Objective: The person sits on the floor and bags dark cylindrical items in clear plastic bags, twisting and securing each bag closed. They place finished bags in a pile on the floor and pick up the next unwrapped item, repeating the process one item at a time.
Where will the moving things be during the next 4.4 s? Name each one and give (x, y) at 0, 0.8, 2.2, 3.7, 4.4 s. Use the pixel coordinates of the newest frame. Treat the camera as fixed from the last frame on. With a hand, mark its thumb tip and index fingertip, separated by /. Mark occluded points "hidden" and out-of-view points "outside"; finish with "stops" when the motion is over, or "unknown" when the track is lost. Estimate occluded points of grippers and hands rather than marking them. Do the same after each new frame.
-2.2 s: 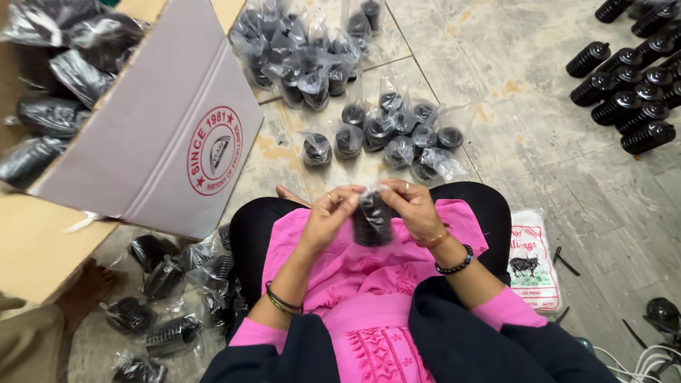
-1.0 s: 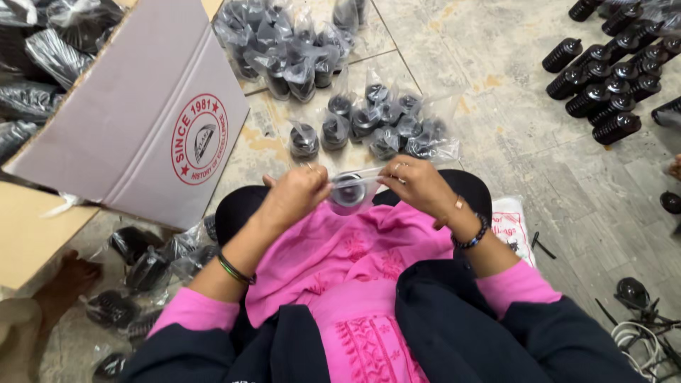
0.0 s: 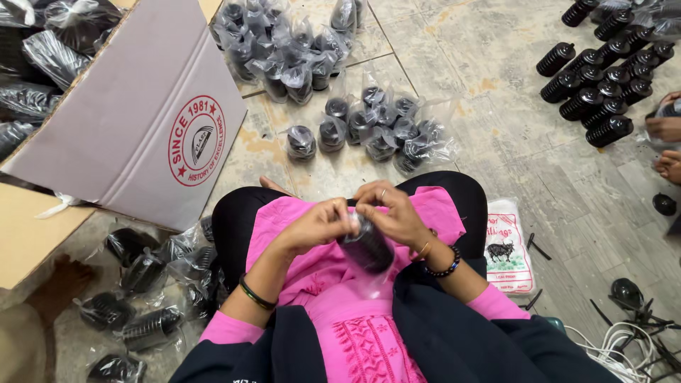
black ribbed cylinder in clear bag: (366, 245) (353, 209) (345, 234) (344, 212) (358, 199)
left hand: (354, 219)/(345, 221) (349, 207)/(345, 209) (342, 217)/(336, 218) (333, 196)/(332, 203) (355, 201)/(354, 199)
right hand: (362, 208)/(362, 206) (358, 208)/(362, 203) (352, 229)/(348, 223) (356, 199)/(360, 197) (366, 197)/(368, 195)

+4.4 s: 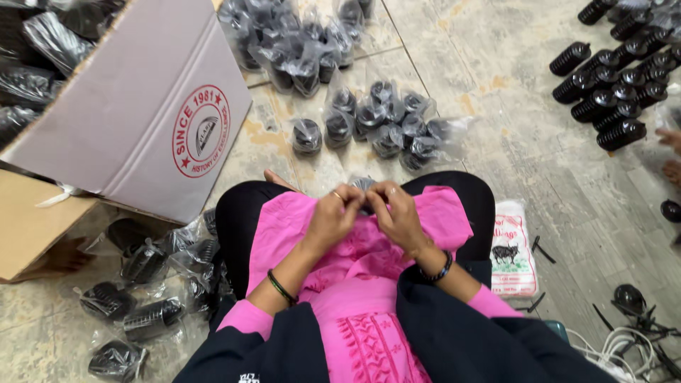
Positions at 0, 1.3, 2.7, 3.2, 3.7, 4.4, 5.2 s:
black ribbed cylinder in clear bag: (363, 196) (357, 214) (337, 192) (273, 199) (125, 295) stops
black ribbed cylinder in clear bag: (306, 136) (306, 136) (306, 136) (306, 136) (306, 136) (293, 117) (359, 211)
left hand: (361, 199)/(359, 197) (353, 199)/(357, 188) (332, 187)/(338, 191) (263, 202)/(261, 201) (322, 163)/(291, 131) (293, 109)/(300, 117) (343, 205)/(343, 205)
right hand: (371, 195)/(374, 193) (361, 194)/(361, 194) (339, 188)/(339, 181) (321, 200)/(325, 197) (361, 195)/(362, 190) (361, 184)/(362, 180) (352, 225)/(361, 193)

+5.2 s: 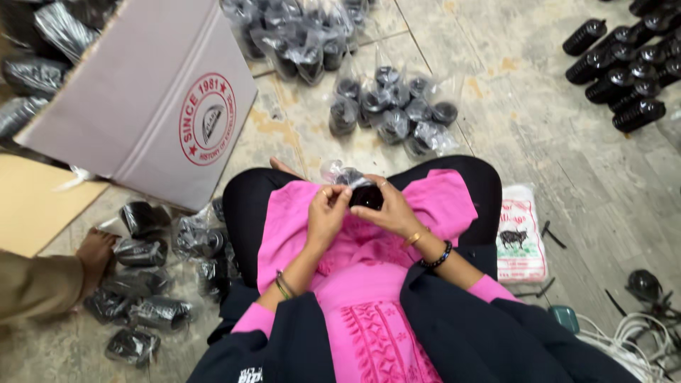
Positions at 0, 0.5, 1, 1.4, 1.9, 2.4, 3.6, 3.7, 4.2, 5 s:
black ribbed cylinder in clear bag: (362, 194) (365, 201) (361, 199) (375, 204) (364, 197) (364, 192) (371, 181) (372, 189) (367, 186) (361, 175)
left hand: (348, 191)/(348, 191) (355, 201)/(356, 195) (339, 189)/(337, 188) (333, 184)/(328, 182) (340, 191)/(342, 184) (334, 202)/(344, 188) (367, 181)/(354, 184) (363, 179)/(351, 184) (358, 185)/(354, 187) (365, 185)/(358, 186)
right hand: (357, 210)/(365, 178) (362, 199)/(369, 183) (390, 193)/(392, 189) (397, 196)/(393, 192) (406, 199)/(392, 194) (389, 196)/(395, 189) (375, 172)/(375, 169) (374, 177)/(373, 164) (367, 187)/(374, 182) (369, 184)/(370, 175)

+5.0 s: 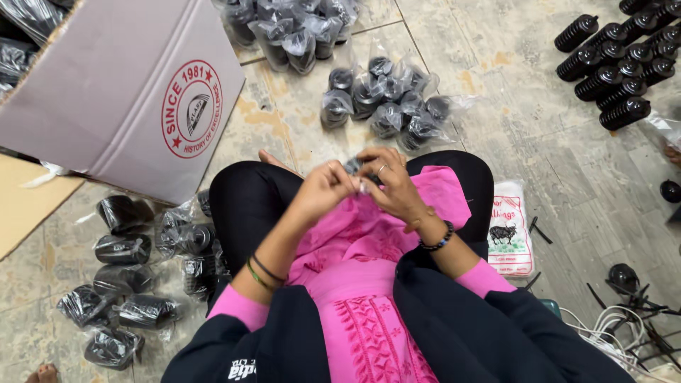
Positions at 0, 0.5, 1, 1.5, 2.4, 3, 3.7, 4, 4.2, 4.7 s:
black ribbed cylinder in clear bag: (356, 174) (350, 168) (360, 190) (359, 196) (350, 176) (341, 180) (128, 223) stops
black ribbed cylinder in clear bag: (419, 131) (419, 131) (419, 131) (419, 131) (419, 131) (419, 131) (410, 129) (372, 144) (364, 150) (363, 147)
left hand: (358, 182)/(351, 182) (339, 164)/(327, 172) (356, 176)/(350, 180) (356, 176)/(350, 176) (347, 175)/(342, 176) (326, 173)/(320, 175) (290, 179)/(278, 168) (340, 149)/(335, 151) (350, 142)/(357, 156) (340, 130)/(340, 137)
right hand: (362, 181)/(363, 172) (369, 160)/(372, 160) (361, 177)/(366, 173) (366, 181)/(363, 173) (360, 181)/(360, 175) (349, 173)/(354, 171) (385, 133)/(419, 111) (370, 117)/(384, 126) (350, 123)/(362, 131) (372, 132)/(368, 127)

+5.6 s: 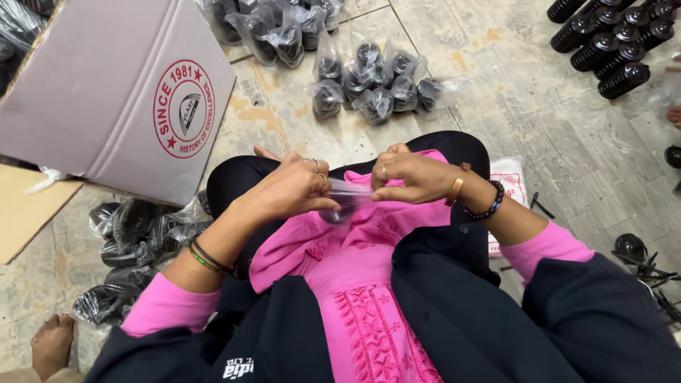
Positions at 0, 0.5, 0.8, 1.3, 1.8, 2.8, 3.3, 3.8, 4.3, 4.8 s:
black ribbed cylinder in clear bag: (337, 204) (333, 195) (345, 210) (331, 192) (366, 215) (356, 208) (355, 199) (352, 204) (357, 216) (342, 181)
left hand: (335, 211)/(320, 198) (326, 191)/(314, 193) (335, 207)/(330, 200) (318, 171)/(315, 186) (355, 195)/(347, 195) (348, 180)/(343, 183) (347, 184)/(343, 188) (344, 185)/(340, 190) (351, 192)/(344, 195) (336, 172)/(332, 177)
right hand: (378, 201)/(384, 196) (375, 180)/(379, 169) (376, 177)/(380, 171) (374, 183)/(376, 180) (360, 182)/(359, 174) (358, 177)/(358, 164) (354, 191)/(355, 187) (353, 196)/(353, 193) (357, 193)/(354, 193) (354, 185)/(354, 173)

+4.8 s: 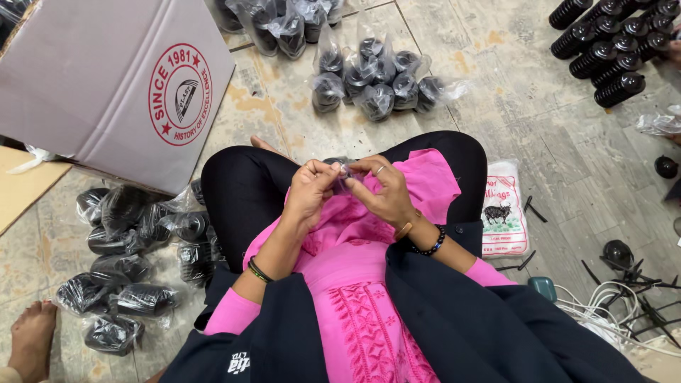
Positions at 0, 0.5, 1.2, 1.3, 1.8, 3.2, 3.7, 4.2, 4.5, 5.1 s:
black ribbed cylinder in clear bag: (338, 176) (337, 177) (354, 184) (351, 187) (344, 189) (173, 221) (161, 265) stops
black ribbed cylinder in clear bag: (376, 102) (376, 102) (376, 102) (376, 102) (376, 102) (376, 102) (372, 91) (360, 125) (356, 168) (351, 231)
left hand: (333, 166)/(329, 172) (324, 164)/(314, 172) (352, 173)/(345, 174) (349, 169)/(345, 170) (342, 174)/(334, 175) (182, 203)/(166, 196) (337, 137)/(337, 138) (328, 120)/(332, 127) (328, 147)/(328, 146) (334, 207)/(332, 206)
right hand: (351, 180)/(352, 168) (363, 162)/(369, 162) (359, 172)/(359, 166) (359, 175)/(356, 164) (353, 184)/(355, 179) (359, 116)/(369, 112) (355, 90)/(376, 85) (360, 149)/(371, 108) (363, 157)/(350, 136) (344, 234)/(347, 208)

